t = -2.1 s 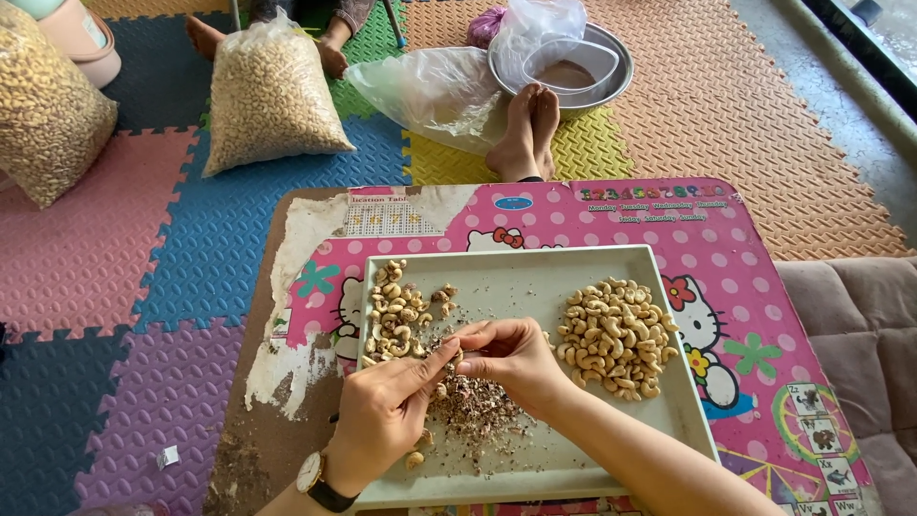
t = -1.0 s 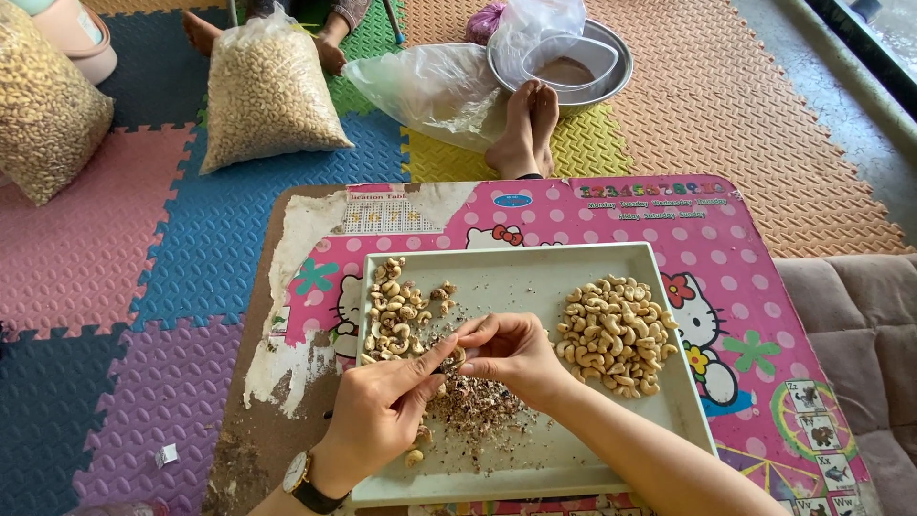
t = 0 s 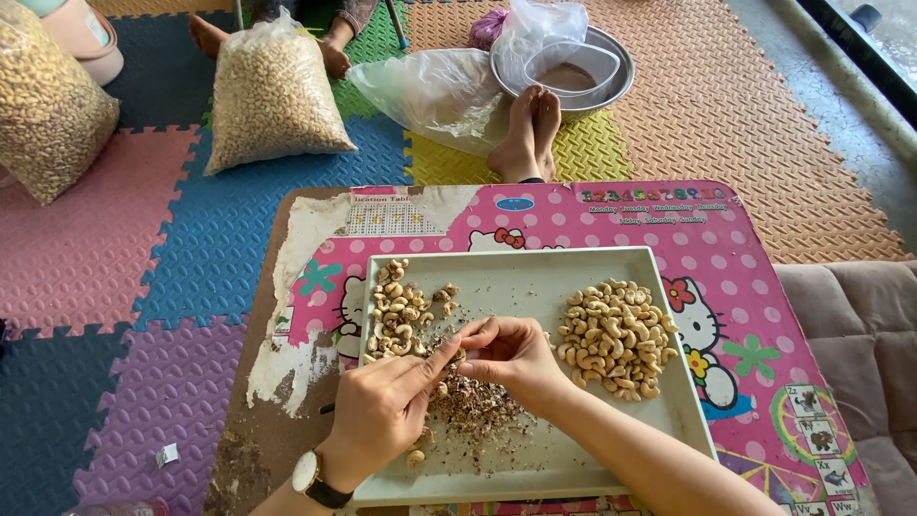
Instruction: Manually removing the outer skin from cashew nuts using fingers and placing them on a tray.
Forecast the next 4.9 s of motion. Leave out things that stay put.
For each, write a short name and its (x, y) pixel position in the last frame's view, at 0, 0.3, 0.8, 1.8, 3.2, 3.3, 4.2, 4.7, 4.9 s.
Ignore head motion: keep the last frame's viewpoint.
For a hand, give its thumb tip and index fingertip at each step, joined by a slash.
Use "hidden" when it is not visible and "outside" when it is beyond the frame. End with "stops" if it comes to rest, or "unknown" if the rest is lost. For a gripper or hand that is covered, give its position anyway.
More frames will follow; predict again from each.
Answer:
left hand: (429, 378)/(457, 336) (425, 376)/(455, 331) (418, 365)/(449, 335) (433, 371)/(456, 333) (423, 370)/(454, 326) (422, 365)/(455, 327) (417, 364)/(452, 326) (415, 355)/(451, 324) (428, 365)/(452, 323)
right hand: (465, 371)/(471, 353) (463, 368)/(471, 351) (459, 369)/(457, 337) (471, 341)/(461, 336) (462, 367)/(454, 339) stops

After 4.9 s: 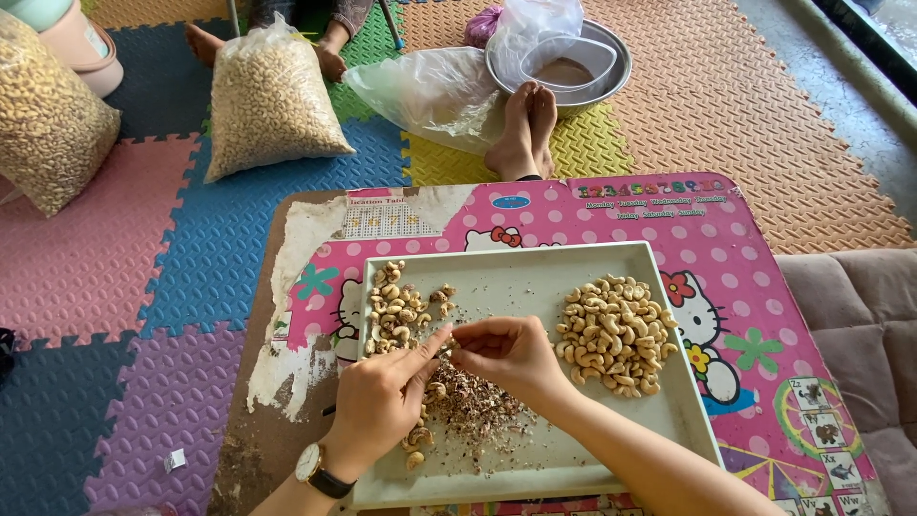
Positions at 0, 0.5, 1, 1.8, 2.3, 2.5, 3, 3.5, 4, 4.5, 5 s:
small black-handled peeling knife: (388, 378) (384, 377) (388, 377) (382, 377) (399, 376) (402, 379) (405, 378) (407, 383) (387, 377) (379, 376) (396, 375)
left hand: (425, 366)/(447, 323) (414, 360)/(447, 325) (419, 366)/(449, 325) (420, 354)/(439, 317) (428, 361)/(434, 310) (433, 367)/(435, 318) (434, 372)/(436, 371) (447, 375)/(438, 377) (422, 375)/(451, 332) (413, 364)/(446, 333) (423, 365)/(422, 349)

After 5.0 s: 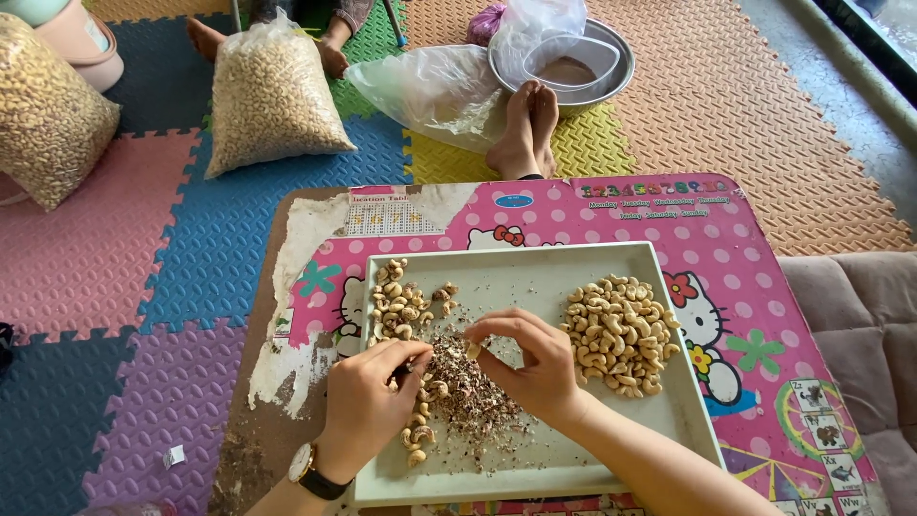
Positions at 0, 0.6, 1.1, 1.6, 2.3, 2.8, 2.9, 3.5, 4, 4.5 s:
small black-handled peeling knife: (400, 373) (399, 377) (364, 340) (364, 330) (395, 334) (407, 381) stops
cashew nut: hidden hidden hidden hidden (484, 318) (477, 356) stops
left hand: (427, 363)/(426, 347) (425, 365)/(433, 326) (353, 334)/(365, 330) (384, 325)/(381, 315) (444, 324)/(444, 305) (455, 379)/(475, 330) (456, 377)/(473, 330) (446, 377)/(476, 329) stops
right hand: (473, 351)/(472, 332) (621, 305)/(596, 293) (433, 295)/(422, 292) (397, 325)/(400, 316) (493, 315)/(475, 305) (491, 353)/(477, 349) stops

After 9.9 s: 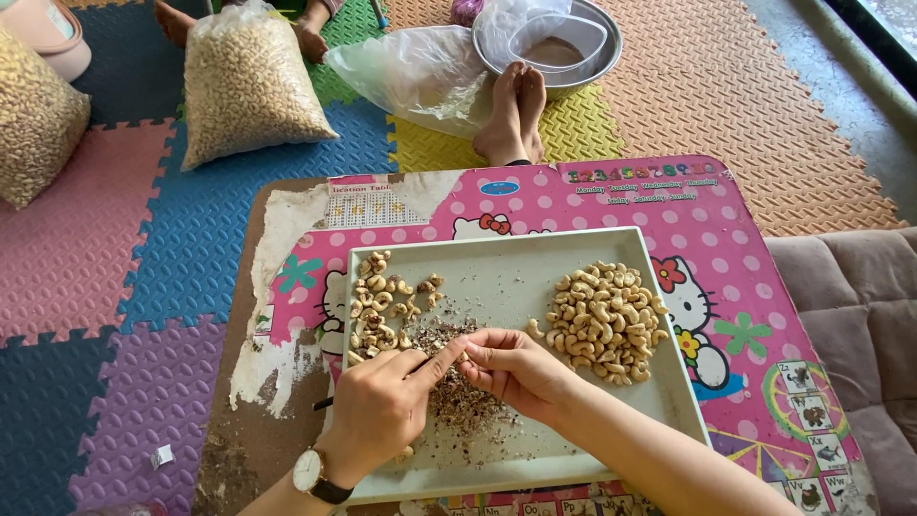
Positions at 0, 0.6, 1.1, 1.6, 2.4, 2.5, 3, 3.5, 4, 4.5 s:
left hand: (422, 373)/(460, 335) (428, 372)/(452, 325) (419, 372)/(448, 320) (423, 375)/(452, 324) (426, 371)/(456, 329) (423, 374)/(456, 327) (415, 371)/(451, 327) (417, 373)/(451, 322) (430, 377)/(457, 335) (428, 375)/(459, 329)
right hand: (474, 350)/(465, 346) (473, 347)/(467, 333) (473, 352)/(471, 338) (468, 357)/(466, 334) (467, 357)/(459, 337) (470, 356)/(460, 335) (466, 361)/(460, 340) (469, 356)/(466, 332) stops

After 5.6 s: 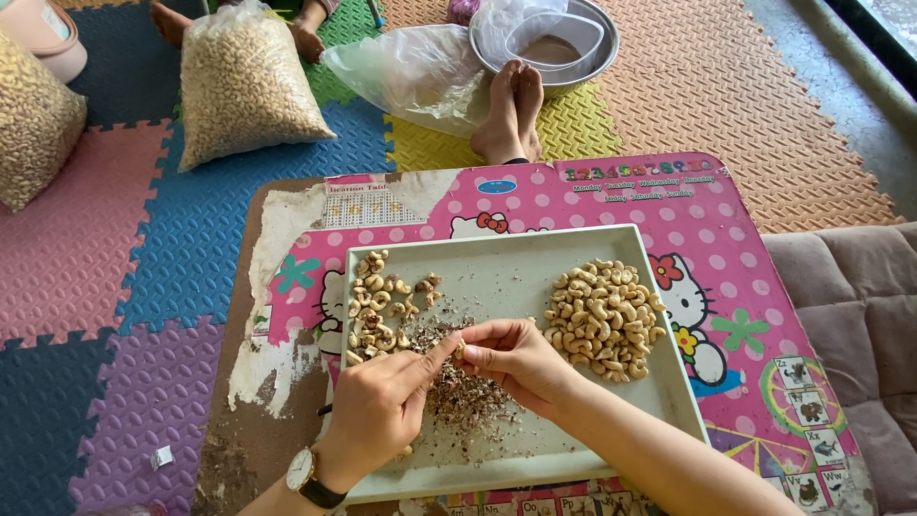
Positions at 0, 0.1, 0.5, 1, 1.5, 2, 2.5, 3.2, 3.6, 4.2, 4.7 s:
left hand: (418, 378)/(457, 330) (420, 375)/(458, 334) (417, 370)/(456, 335) (428, 367)/(436, 308) (435, 367)/(452, 321) (422, 370)/(456, 333) (432, 371)/(459, 335) (421, 370)/(457, 330) (425, 374)/(454, 333) (426, 377)/(457, 340) (419, 374)/(454, 337)

